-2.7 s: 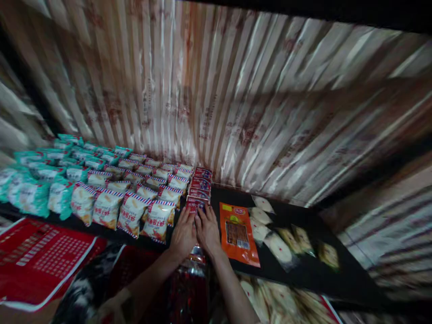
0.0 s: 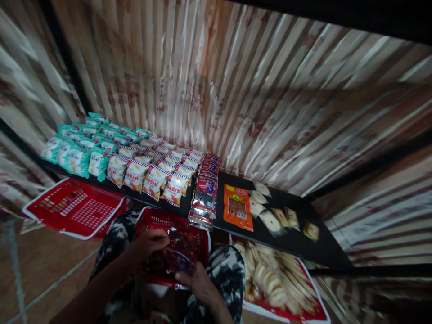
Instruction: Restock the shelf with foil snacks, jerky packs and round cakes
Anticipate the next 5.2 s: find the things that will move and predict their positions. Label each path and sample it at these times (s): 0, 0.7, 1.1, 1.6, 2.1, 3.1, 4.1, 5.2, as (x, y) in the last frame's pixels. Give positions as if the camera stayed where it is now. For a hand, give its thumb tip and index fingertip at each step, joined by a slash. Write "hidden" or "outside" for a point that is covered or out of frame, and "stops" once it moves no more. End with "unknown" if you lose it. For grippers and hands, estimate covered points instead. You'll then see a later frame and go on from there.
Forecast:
red and silver foil snack packet: (173, 257) (197, 252) (203, 247) (220, 231) (213, 192) (223, 183) (210, 177) (208, 178)
left hand: (171, 240)/(167, 248) (187, 266)/(187, 258) (196, 257)/(195, 252) (213, 250)/(214, 238) (204, 202)/(204, 191) (215, 208)/(215, 197) (214, 209)/(215, 199) (213, 209)/(214, 204)
right hand: (178, 276)/(174, 261) (190, 265)/(186, 253) (207, 248)/(210, 238) (226, 235)/(235, 228) (218, 192)/(222, 185) (229, 181)/(232, 177) (213, 178)/(212, 173) (206, 181)/(205, 176)

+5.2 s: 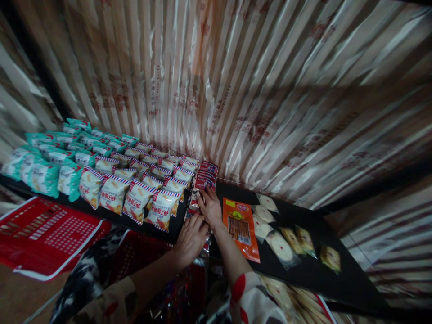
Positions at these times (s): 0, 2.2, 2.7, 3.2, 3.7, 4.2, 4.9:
red and silver foil snack packet: hidden (158, 285) (151, 305) (191, 277) (219, 247) (224, 188) (211, 176)
left hand: (207, 235)/(209, 227) (156, 286)/(150, 290) (145, 290)/(146, 296) (163, 260)/(161, 268) (202, 266)/(199, 266) (214, 207)/(212, 195) (206, 190)/(208, 180)
right hand: (199, 197)/(199, 190) (167, 311)/(154, 294) outside/(163, 292) (201, 295)/(191, 296) (231, 255)/(224, 248) (228, 196)/(233, 188) (217, 178)/(219, 172)

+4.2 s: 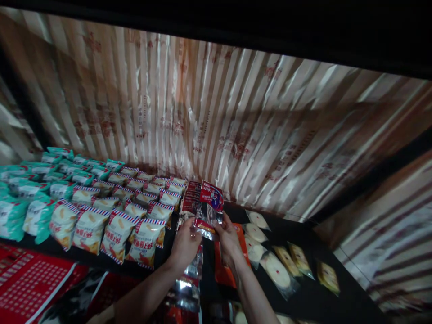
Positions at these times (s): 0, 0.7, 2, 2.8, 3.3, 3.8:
red and silver foil snack packet: (209, 210) (197, 197) (193, 195) (191, 198) stops
left hand: (200, 232)/(197, 219) (193, 213)/(194, 202) (196, 214)/(200, 207) outside unknown
right hand: (212, 219)/(218, 208) (204, 198)/(205, 192) (203, 197)/(200, 194) (150, 322)/(139, 313) outside outside

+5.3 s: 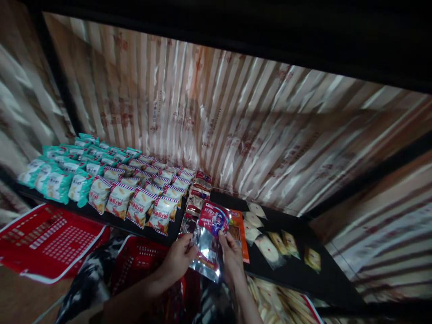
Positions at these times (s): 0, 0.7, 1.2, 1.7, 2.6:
red and silver foil snack packet: (210, 239) (206, 190) (203, 190) (201, 185) (202, 182)
left hand: (199, 248)/(199, 241) (201, 199)/(198, 187) (198, 199)/(197, 189) (199, 199)/(200, 192) (208, 196)/(205, 187)
right hand: (219, 231)/(217, 233) (213, 186)/(211, 186) (210, 187)/(209, 186) (208, 185)/(207, 183) (209, 184)/(207, 179)

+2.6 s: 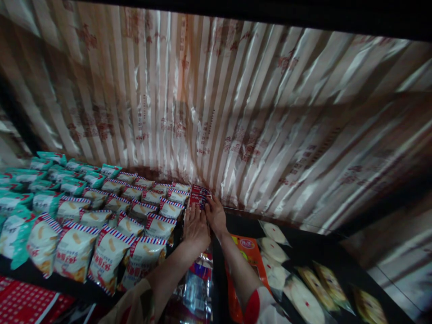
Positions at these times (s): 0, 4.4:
right hand: (207, 204)/(205, 198) outside

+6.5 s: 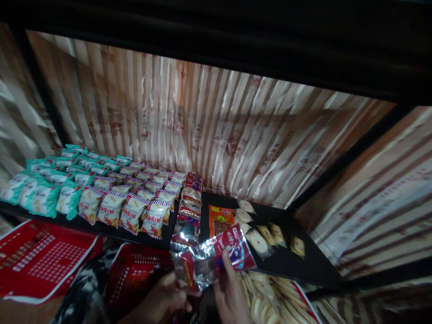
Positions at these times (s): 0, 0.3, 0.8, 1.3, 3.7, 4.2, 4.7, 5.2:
red and silver foil snack packet: (215, 257) (208, 260) (201, 236) (195, 201) (188, 200) stops
red and silver foil snack packet: hidden hidden hidden hidden (157, 285) (157, 284) (146, 298) (143, 295)
left hand: (186, 294)/(195, 274) (190, 268)/(194, 266) (195, 236)/(192, 230) (190, 209)/(189, 201) unknown
right hand: (216, 265)/(217, 250) (211, 241)/(209, 242) (208, 236)/(211, 229) (201, 199)/(204, 195) (151, 307)/(146, 309) unknown

